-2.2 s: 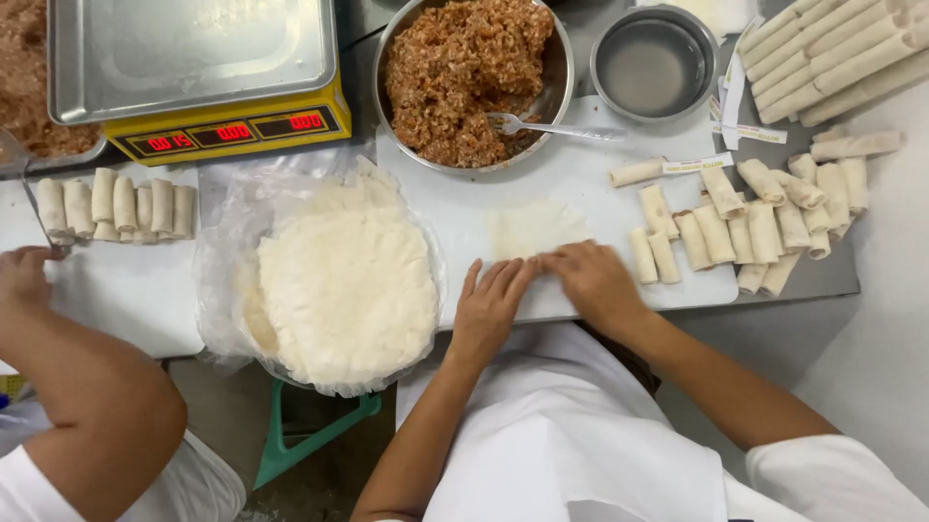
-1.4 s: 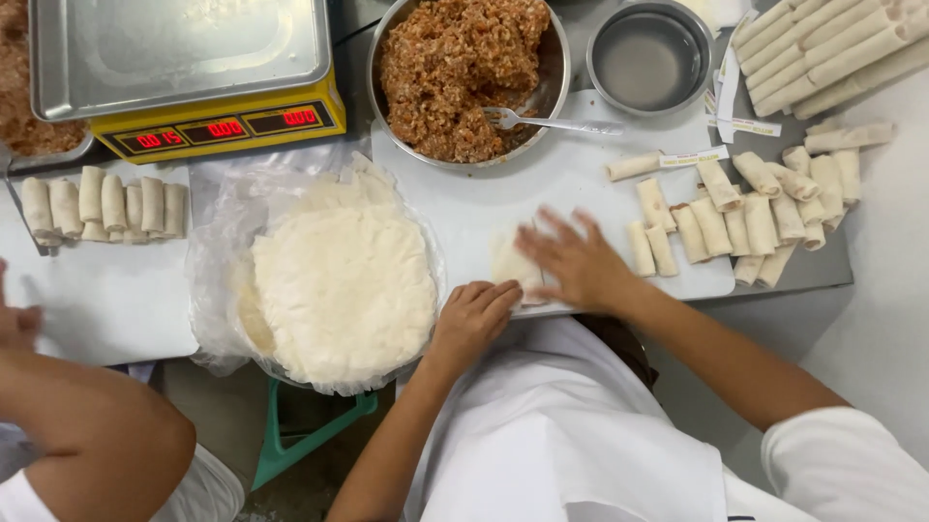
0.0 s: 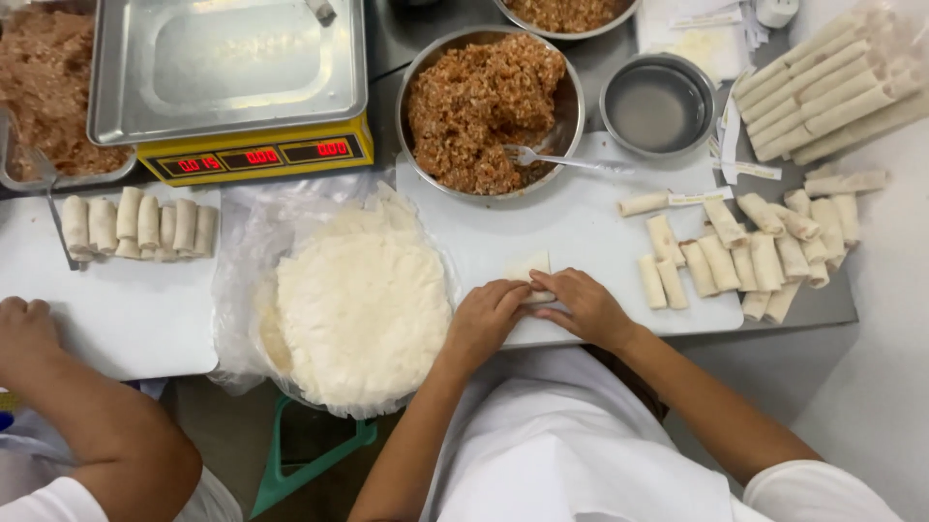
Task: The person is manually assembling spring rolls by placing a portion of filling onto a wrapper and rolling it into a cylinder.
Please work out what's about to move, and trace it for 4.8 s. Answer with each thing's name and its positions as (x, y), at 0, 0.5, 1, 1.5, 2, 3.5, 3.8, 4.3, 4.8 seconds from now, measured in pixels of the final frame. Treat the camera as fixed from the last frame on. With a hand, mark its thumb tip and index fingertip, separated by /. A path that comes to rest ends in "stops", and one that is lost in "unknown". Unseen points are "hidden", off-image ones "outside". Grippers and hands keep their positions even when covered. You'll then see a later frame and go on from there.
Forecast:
spring roll: (533, 286) (532, 285) (531, 267) (570, 281) (569, 280) (750, 259) (745, 288) (715, 286) (584, 302)
bunch of spring rolls: (652, 281) (652, 281) (652, 281) (652, 281) (652, 281) (652, 281) (652, 281) (656, 281) (563, 307)
clear plastic bag: hidden hidden hidden hidden hidden (508, 287) (489, 274) stops
left hand: (529, 303)/(530, 292) (517, 299)/(526, 282) (516, 283)/(522, 258) (337, 182)/(321, 182) (323, 184)/(316, 184) (578, 320)/(600, 310) (594, 302)/(615, 293) (650, 273)/(655, 245) (570, 298)/(581, 280)
right hand: (530, 309)/(526, 275) (538, 297)/(535, 282) (536, 279)/(527, 258) (573, 293)/(574, 268) (561, 289)/(559, 269) (766, 261)/(772, 239) (765, 287)/(758, 269) (725, 287)/(725, 266) (584, 315)/(589, 279)

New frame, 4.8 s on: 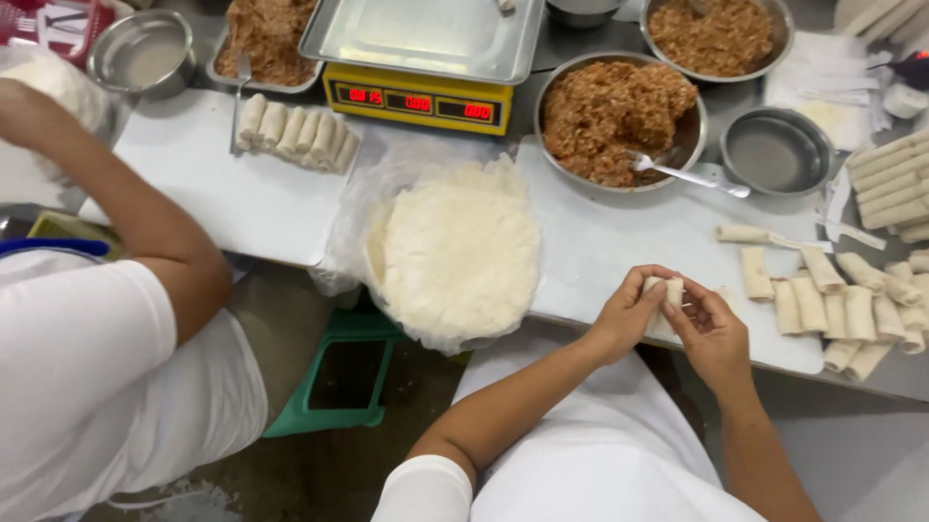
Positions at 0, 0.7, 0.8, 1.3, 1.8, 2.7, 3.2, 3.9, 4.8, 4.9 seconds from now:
spring roll: (672, 297) (687, 300) (687, 299) (703, 304) (717, 297) hidden hidden hidden hidden hidden
bunch of spring rolls: (652, 294) (664, 299) (664, 297) (648, 292) (692, 297) (690, 298) (722, 297) (717, 306) (716, 305) (709, 297)
spring roll: (822, 270) (822, 270) (822, 270) (822, 270) (822, 270) (814, 256) (761, 288) (764, 293) hidden hidden
left hand: (664, 284)/(677, 273) (669, 276)/(680, 255) (668, 273)/(680, 253) (654, 269)/(654, 255) (709, 275)/(711, 260) (726, 287)/(712, 291) (762, 298)/(758, 276) (770, 296)/(742, 272) (758, 290)/(761, 291) (743, 280)/(743, 285)
right hand: (669, 309)/(683, 277) (692, 304)/(703, 275) (691, 303)/(701, 274) (706, 311)/(714, 300) (703, 301)/(729, 280) (799, 267)/(810, 250) (754, 303)/(766, 280) (757, 313)/(776, 293) (742, 324)/(745, 298) (834, 299)/(861, 286)

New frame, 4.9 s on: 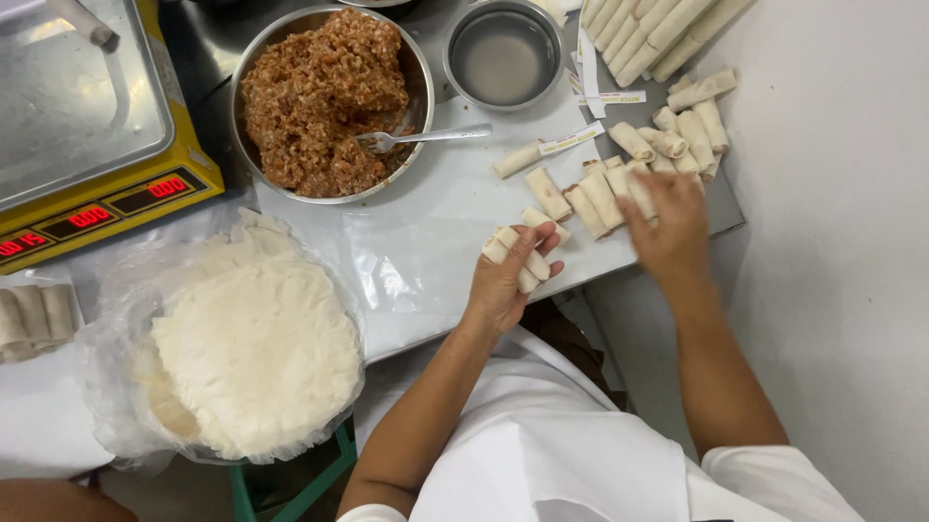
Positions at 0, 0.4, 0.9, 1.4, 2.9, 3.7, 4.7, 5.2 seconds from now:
bunch of spring rolls: (515, 258) (540, 259) (526, 263) (512, 258) (563, 249) (509, 292) (508, 307) (490, 280)
clear plastic bag: (388, 276) (388, 276) (388, 276) hidden (438, 258) (431, 288) (402, 304) (455, 289)
left hand: (532, 228)/(538, 229) (574, 249)/(568, 222) (557, 249)/(556, 244) (543, 247)/(536, 220) (461, 266)/(458, 271) (482, 292)/(482, 282) (482, 294)/(481, 296) (487, 288)/(493, 292)
right hand: (619, 196)/(635, 170) (579, 243)/(582, 215) (567, 246)/(557, 243) (631, 172)/(624, 149) (552, 284)/(586, 211) (501, 331)/(498, 268) (499, 338)/(491, 280) (493, 315)/(492, 256)

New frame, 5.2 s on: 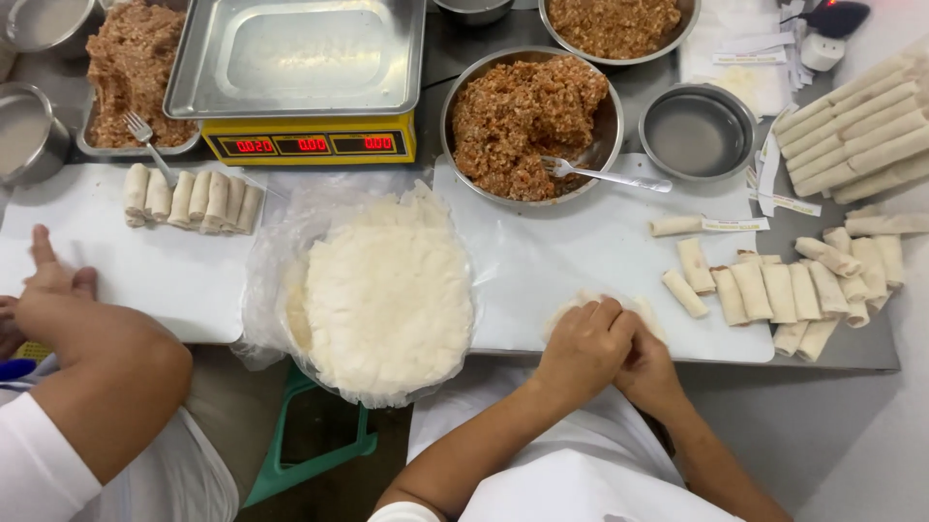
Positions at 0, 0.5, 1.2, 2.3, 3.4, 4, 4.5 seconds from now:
bunch of spring rolls: (613, 322) (611, 286) (647, 268) (622, 293) (549, 293) (560, 291) hidden
clear plastic bag: (581, 316) (611, 289) (662, 279) (644, 317) (573, 322) (589, 321) (605, 303)
left hand: (619, 325)/(624, 331) (671, 362)/(677, 374) (678, 394)/(646, 308) (576, 283)/(537, 219) (594, 350)/(597, 345) (588, 371)/(581, 291) (629, 296)/(634, 281)
right hand: (595, 357)/(615, 303) (625, 283)/(615, 267) (628, 311)/(704, 237) (599, 341)/(679, 249) (568, 291)/(563, 263) (558, 339)/(587, 266) (764, 302)/(772, 284)

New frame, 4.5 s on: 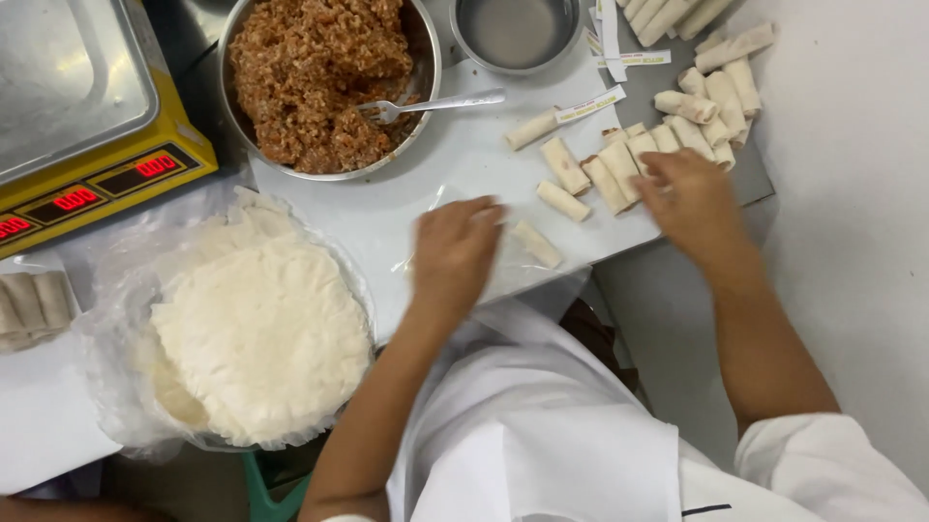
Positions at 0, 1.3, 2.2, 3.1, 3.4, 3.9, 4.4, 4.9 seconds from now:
clear plastic bag: (486, 246) (465, 260) (465, 260) (465, 260) (465, 260) (465, 260) (464, 275) (471, 271)
spring roll: (563, 200) (463, 232) (501, 242) (541, 43) outside (609, 84) (571, 321) (536, 302)
spring roll: (534, 242) (516, 252) (520, 226) (548, 33) outside (619, 71) (576, 310) (543, 291)
left hand: (507, 230)/(506, 212) (468, 214)/(468, 194) (505, 227)/(510, 187) (559, 289)/(523, 226) (521, 303)/(543, 264) (555, 296)/(567, 283) (542, 297)/(557, 287) (553, 308)/(561, 301)
right hand: (640, 180)/(644, 158) (526, 261)/(521, 223) (517, 241)/(525, 202) (536, 79)/(545, 40) outside (607, 90)/(626, 51) (558, 333)/(575, 291) (544, 320)/(546, 293)

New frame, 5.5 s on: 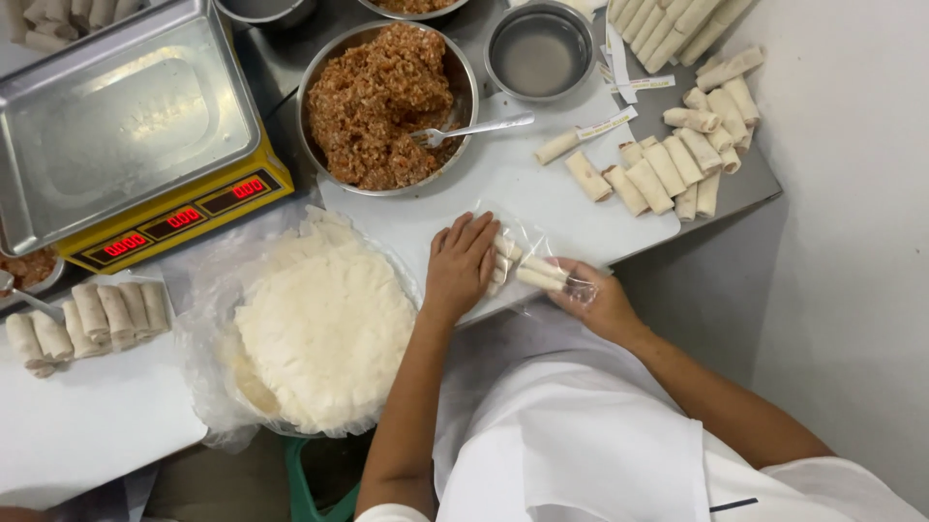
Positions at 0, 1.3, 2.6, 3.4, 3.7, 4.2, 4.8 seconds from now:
bunch of spring rolls: (498, 261) (479, 254) (484, 257) (478, 259) (478, 241) (486, 256) (474, 255)
clear plastic bag: (523, 264) (499, 246) (517, 258) (516, 261) (514, 243) (519, 262) (511, 257)
spring roll: (539, 278) (489, 228) (478, 231) (476, 234) (475, 224) (494, 235) (475, 233)
spring roll: (546, 267) (492, 214) (480, 220) (476, 220) (474, 209) (497, 221) (476, 220)
left hand: (493, 245)/(497, 224) (631, 212)/(629, 203) (506, 295)/(485, 241) (499, 300)/(456, 236) (448, 257)/(416, 217) (489, 306)/(449, 255) (476, 301)/(450, 249)
right hand: (556, 294)/(560, 257) (558, 249)/(541, 220) (524, 259)/(509, 232) (523, 259)/(505, 244) (532, 249)/(506, 217) (533, 280)/(513, 277) (528, 273)/(501, 267)

